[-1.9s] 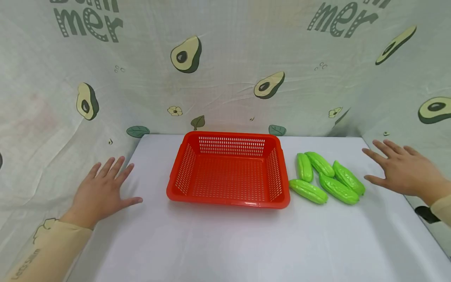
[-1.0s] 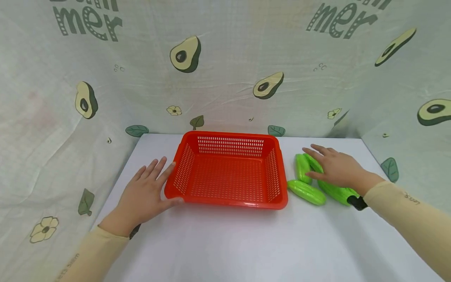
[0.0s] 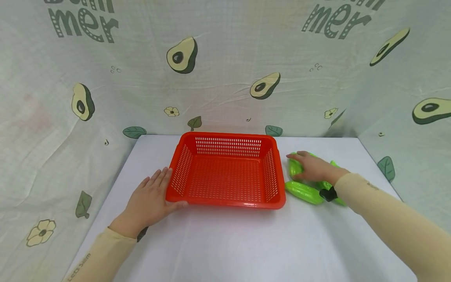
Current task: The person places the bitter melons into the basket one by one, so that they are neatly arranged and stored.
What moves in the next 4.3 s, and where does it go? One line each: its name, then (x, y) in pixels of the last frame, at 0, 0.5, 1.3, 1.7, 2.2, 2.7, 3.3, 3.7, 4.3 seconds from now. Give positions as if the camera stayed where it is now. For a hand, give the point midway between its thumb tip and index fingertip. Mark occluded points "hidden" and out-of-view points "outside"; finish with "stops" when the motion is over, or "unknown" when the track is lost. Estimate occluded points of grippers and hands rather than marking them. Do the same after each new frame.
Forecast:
green bitter melon: (296, 167) (295, 165) (303, 154) (300, 139) (258, 138) (227, 149) (210, 159) (207, 164) (203, 166)
right hand: (293, 169) (292, 169) (300, 157) (298, 141) (256, 141) (222, 151) (205, 161) (201, 166) (199, 167)

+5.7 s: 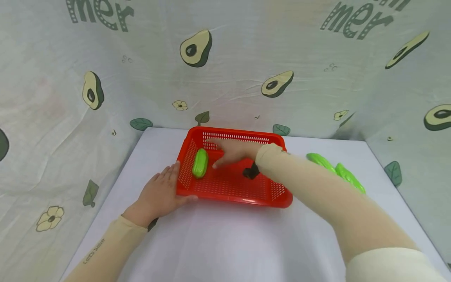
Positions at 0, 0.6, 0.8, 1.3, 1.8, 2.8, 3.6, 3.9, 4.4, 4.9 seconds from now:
green bitter melon: (313, 193) (313, 193) (313, 193) (311, 191) (312, 191) (328, 177) (300, 140) (273, 139) (243, 144) (230, 151)
right hand: (209, 154) (303, 164) (310, 182) (311, 192) (310, 193) (324, 177) (297, 142) (269, 140) (237, 145) (223, 150)

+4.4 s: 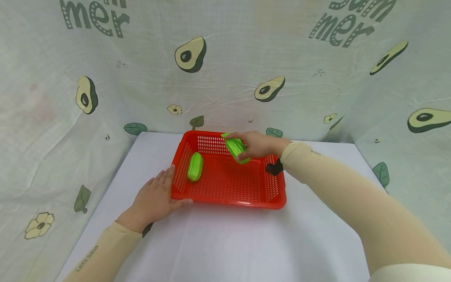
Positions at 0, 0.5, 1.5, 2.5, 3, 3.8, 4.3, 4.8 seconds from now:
green bitter melon: (237, 149) (224, 155) (214, 164) (209, 168) stops
right hand: (231, 149) (217, 154) (208, 164) (203, 167) (207, 161) (313, 168) (330, 193) (324, 198)

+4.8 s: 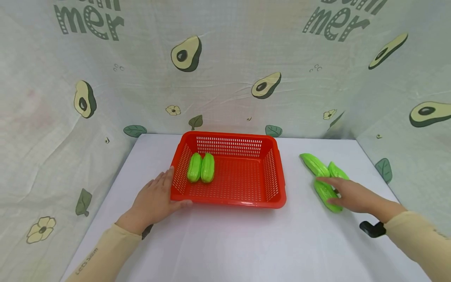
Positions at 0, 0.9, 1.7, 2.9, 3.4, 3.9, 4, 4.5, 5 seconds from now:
green bitter melon: (328, 195) (325, 198) (328, 177) (298, 144) (258, 143) (238, 148) (236, 149) (228, 155) (223, 163)
right hand: (324, 194) (321, 198) (327, 178) (296, 146) (257, 144) (234, 149) (231, 150) (223, 157) (217, 163)

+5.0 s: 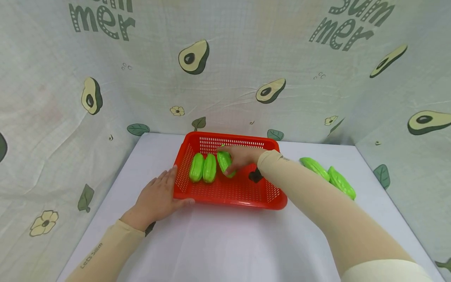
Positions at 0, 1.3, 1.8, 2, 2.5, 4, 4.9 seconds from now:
green bitter melon: (315, 168) (315, 168) (315, 168) (315, 168) (315, 168) (315, 173) (304, 141)
right hand: (220, 163) (218, 168) (230, 152) (254, 138) (306, 151) (311, 171) (300, 139)

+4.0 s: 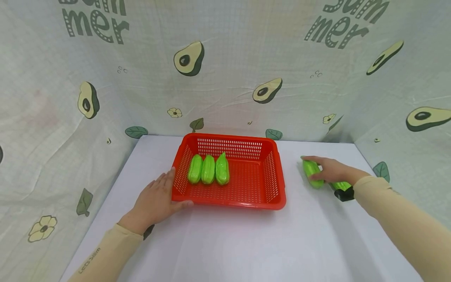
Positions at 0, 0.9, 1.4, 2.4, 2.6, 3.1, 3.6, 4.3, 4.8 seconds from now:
green bitter melon: (313, 172) (300, 141) (265, 141) (238, 160) (236, 163) (235, 165) (234, 168) stops
right hand: (309, 170) (298, 138) (261, 138) (233, 160) (231, 162) (231, 166) (230, 167) (231, 169) (230, 172)

